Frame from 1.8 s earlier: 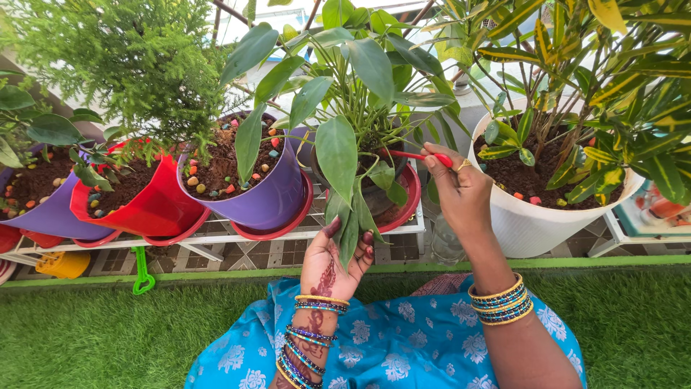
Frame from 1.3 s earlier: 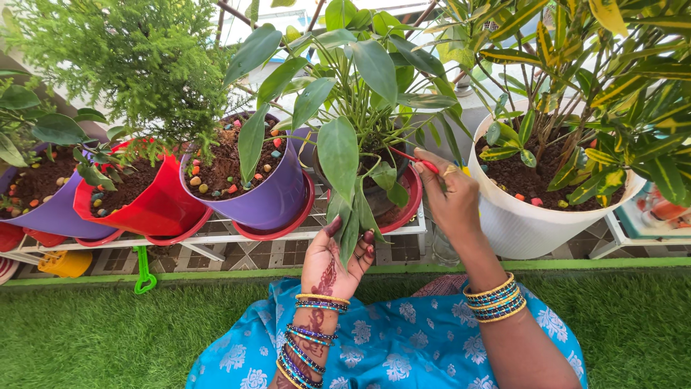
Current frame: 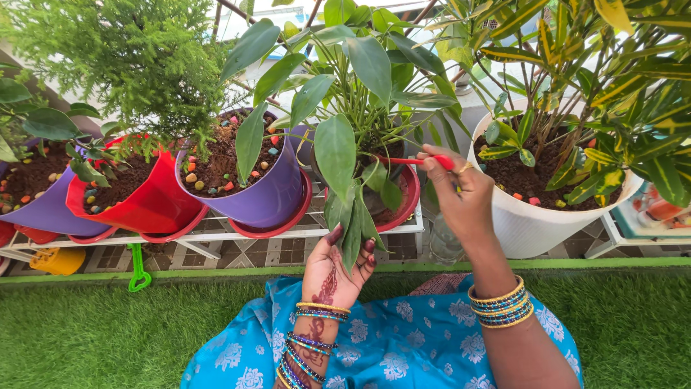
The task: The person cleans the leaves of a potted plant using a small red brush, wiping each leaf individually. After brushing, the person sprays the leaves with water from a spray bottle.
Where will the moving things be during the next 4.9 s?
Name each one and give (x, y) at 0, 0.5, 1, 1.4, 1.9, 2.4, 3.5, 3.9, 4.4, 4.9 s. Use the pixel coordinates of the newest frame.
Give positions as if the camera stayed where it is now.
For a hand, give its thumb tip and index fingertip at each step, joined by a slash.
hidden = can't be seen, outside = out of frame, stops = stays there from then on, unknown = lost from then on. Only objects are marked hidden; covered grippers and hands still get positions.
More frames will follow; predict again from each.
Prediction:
right hand: (428, 164)/(426, 149) (428, 164)/(426, 150) (430, 162)/(429, 148) (437, 159)/(435, 145) (433, 157)/(433, 144) (435, 159)/(435, 146) (442, 157)/(437, 148) (427, 159)/(424, 150) (433, 157)/(434, 146) (427, 161)/(428, 147)

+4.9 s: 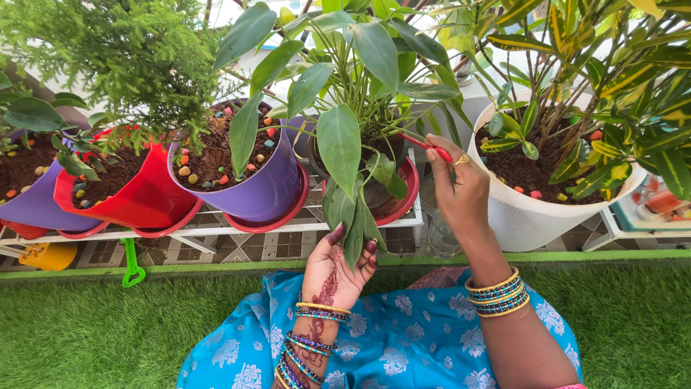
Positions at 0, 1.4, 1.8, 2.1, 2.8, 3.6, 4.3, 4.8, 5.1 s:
small red hand tool: (422, 145) (420, 158) (412, 163) (416, 163) (424, 156) (413, 149) stops
left hand: (338, 228)/(363, 228) (337, 230)/(359, 227) (338, 227)/(362, 226) (335, 227)/(358, 227) (337, 229)/(360, 227) (342, 232)/(363, 230) (351, 238)/(371, 235) (356, 242)/(374, 238) (356, 243)/(372, 239)
right hand: (430, 153)/(430, 139) (433, 153)/(427, 146) (423, 163)/(417, 153) (429, 158)/(421, 148) (438, 150)/(430, 142) (425, 155)/(423, 142) (427, 154)/(426, 140) stops

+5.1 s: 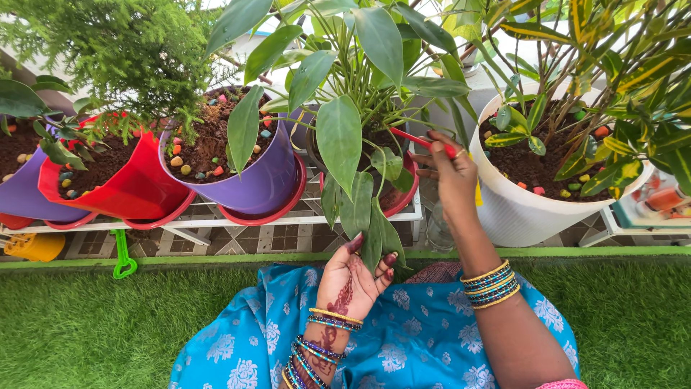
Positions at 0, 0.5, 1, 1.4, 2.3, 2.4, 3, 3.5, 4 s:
small red hand tool: (419, 140) (421, 134) (421, 143) (368, 171) (308, 101) (315, 91) (301, 89) (297, 112) (300, 100)
left hand: (356, 240)/(373, 235) (352, 239)/(366, 232) (340, 236)/(350, 229) (342, 240)/(353, 231) (348, 250)/(355, 246) stops
right hand: (440, 145)/(433, 134) (435, 144)/(433, 129) (445, 150)/(442, 135) (396, 187)/(392, 169) (305, 108)/(318, 107) (308, 95)/(325, 99) (294, 98)/(315, 99) (287, 115)/(297, 108) (296, 105)/(324, 121)

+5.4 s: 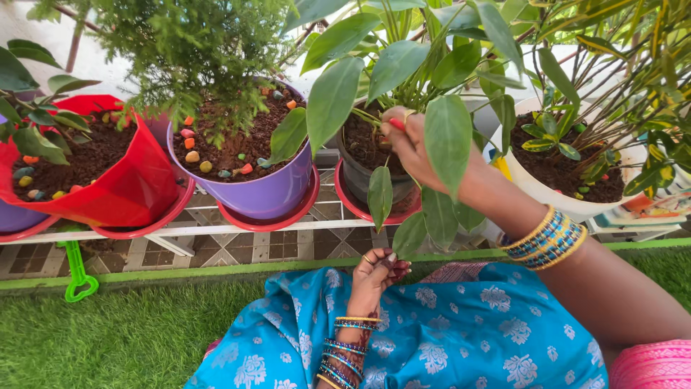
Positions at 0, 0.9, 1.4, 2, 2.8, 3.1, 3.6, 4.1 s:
small red hand tool: (393, 123) (401, 136) (392, 141) (384, 152) (376, 122) (379, 118) (388, 135) (407, 142)
right hand: (387, 128)/(386, 126) (393, 142)/(401, 132) (394, 148)/(394, 140) (386, 154)/(384, 145) (381, 125)/(378, 122) (384, 122)/(386, 116) (389, 135)/(395, 128) (408, 141)/(410, 136)

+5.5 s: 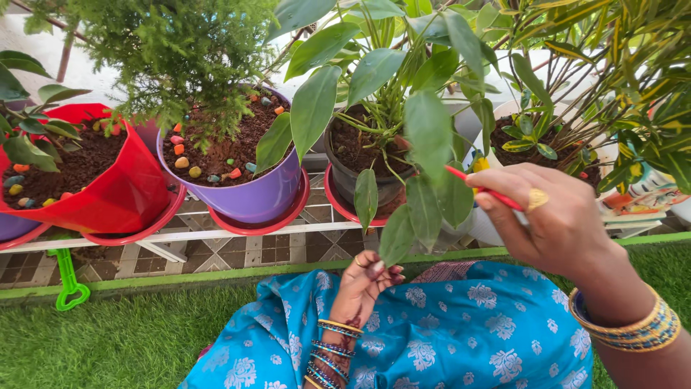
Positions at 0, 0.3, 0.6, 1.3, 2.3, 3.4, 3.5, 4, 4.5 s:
small red hand tool: (462, 177) (464, 173) (475, 163) (470, 142) (460, 161) (438, 186) (432, 188) (451, 174) (459, 155)
left hand: (378, 265)/(380, 260) (350, 262)/(354, 255) (349, 262)/(355, 253) (359, 245)/(377, 238) (353, 189)/(372, 174) (344, 191)/(366, 176) (342, 189)/(364, 178) (349, 196)/(373, 185) (369, 207)/(395, 199)
right hand: (476, 195)/(474, 179) (474, 191)/(474, 175) (492, 176)/(489, 162) (484, 141)/(481, 134) (470, 171)/(464, 158) (441, 194)/(434, 183) (436, 194)/(429, 183) (471, 177)/(463, 170) (475, 162)/(470, 155)

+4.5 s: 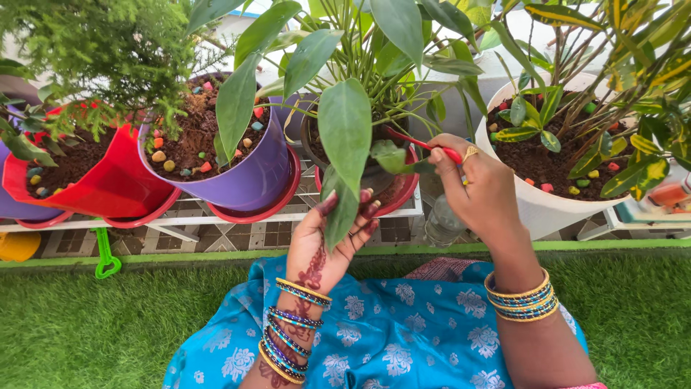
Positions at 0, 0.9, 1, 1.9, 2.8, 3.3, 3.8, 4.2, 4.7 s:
small red hand tool: (421, 144) (420, 141) (420, 141) (424, 141) (431, 134) (427, 142) (420, 147) (425, 139) (429, 138)
left hand: (328, 197)/(359, 189) (356, 231)/(371, 231) (357, 235)/(367, 233) (357, 245)/(368, 242) (358, 246)/(369, 244) (359, 246)/(372, 244) stops
right hand: (437, 152)/(435, 143) (429, 152)/(427, 140) (436, 150)/(432, 137) (446, 142)/(441, 135) (446, 141)/(444, 129) (444, 147)/(440, 135) (440, 149)/(434, 139) (438, 148)/(437, 136) (439, 144)/(436, 131)

